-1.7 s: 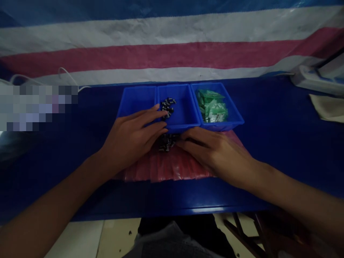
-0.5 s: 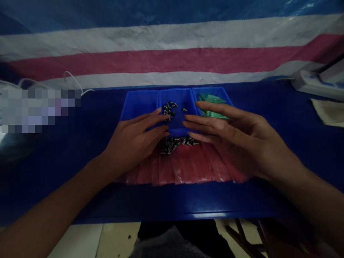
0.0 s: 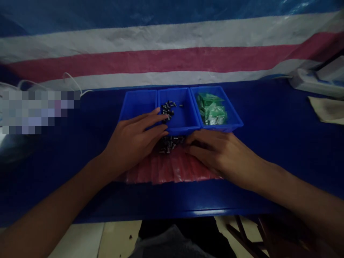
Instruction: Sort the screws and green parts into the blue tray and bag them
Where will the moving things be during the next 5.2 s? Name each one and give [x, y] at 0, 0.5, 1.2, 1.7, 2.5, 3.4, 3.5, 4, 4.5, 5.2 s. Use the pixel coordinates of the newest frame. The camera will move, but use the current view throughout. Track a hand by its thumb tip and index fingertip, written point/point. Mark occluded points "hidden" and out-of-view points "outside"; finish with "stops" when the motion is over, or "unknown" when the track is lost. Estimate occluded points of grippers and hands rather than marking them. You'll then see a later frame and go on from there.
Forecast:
right hand: [192, 148]/[184, 153] [181, 159]/[187, 162] [194, 148]/[183, 155] [183, 151]/[186, 158] [194, 147]/[189, 152] [189, 148]/[179, 151] [185, 150]/[181, 154] [202, 131]/[189, 105] [190, 149]/[179, 153] [179, 162]/[187, 162]

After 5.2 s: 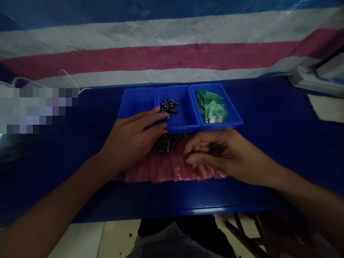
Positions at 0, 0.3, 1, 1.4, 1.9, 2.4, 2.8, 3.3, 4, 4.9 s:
small black screw: [186, 157] [176, 115] [183, 116] [183, 116] [183, 116] hidden hidden hidden hidden hidden
right hand: [180, 162]/[188, 162] [201, 127]/[193, 99] [179, 154]/[171, 154] [181, 155]/[177, 160] [185, 153]/[183, 155] [192, 150]/[178, 149] [186, 151]/[179, 154] [186, 149]/[177, 154] [207, 122]/[194, 110] [188, 150]/[175, 155]

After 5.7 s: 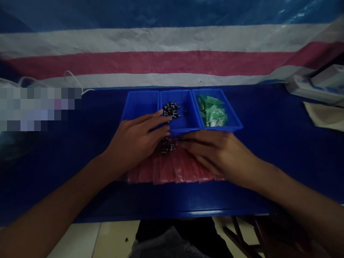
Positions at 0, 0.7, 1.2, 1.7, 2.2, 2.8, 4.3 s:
right hand: [191, 149]/[179, 148] [191, 151]/[179, 155] [199, 140]/[188, 115] [187, 153]/[174, 156] [184, 153]/[179, 159] [189, 155]/[197, 153] [204, 123]/[196, 113]

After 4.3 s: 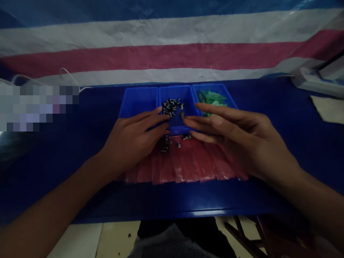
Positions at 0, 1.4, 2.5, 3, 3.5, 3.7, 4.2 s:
right hand: [203, 122]/[195, 111] [201, 127]/[188, 121] [193, 148]/[183, 153] [198, 135]/[189, 116] [177, 152]/[167, 150] [174, 149]/[168, 152] [181, 158]/[186, 153]

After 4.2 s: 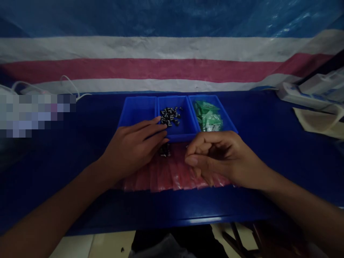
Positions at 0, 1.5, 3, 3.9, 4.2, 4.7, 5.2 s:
right hand: [180, 166]/[185, 161] [197, 127]/[189, 120] [197, 152]/[188, 158] [192, 148]/[174, 143] [179, 163]/[166, 162] [181, 158]/[172, 163] [178, 162]/[178, 158]

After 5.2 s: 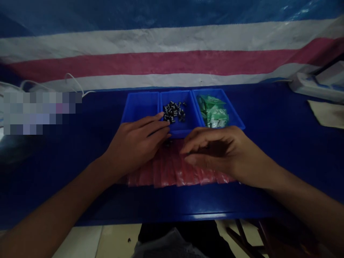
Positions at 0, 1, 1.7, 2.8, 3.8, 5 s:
small black screw: hidden [171, 153] [192, 149] hidden hidden hidden
right hand: [180, 156]/[180, 152] [178, 158]/[169, 162] [179, 146]/[184, 151] unknown

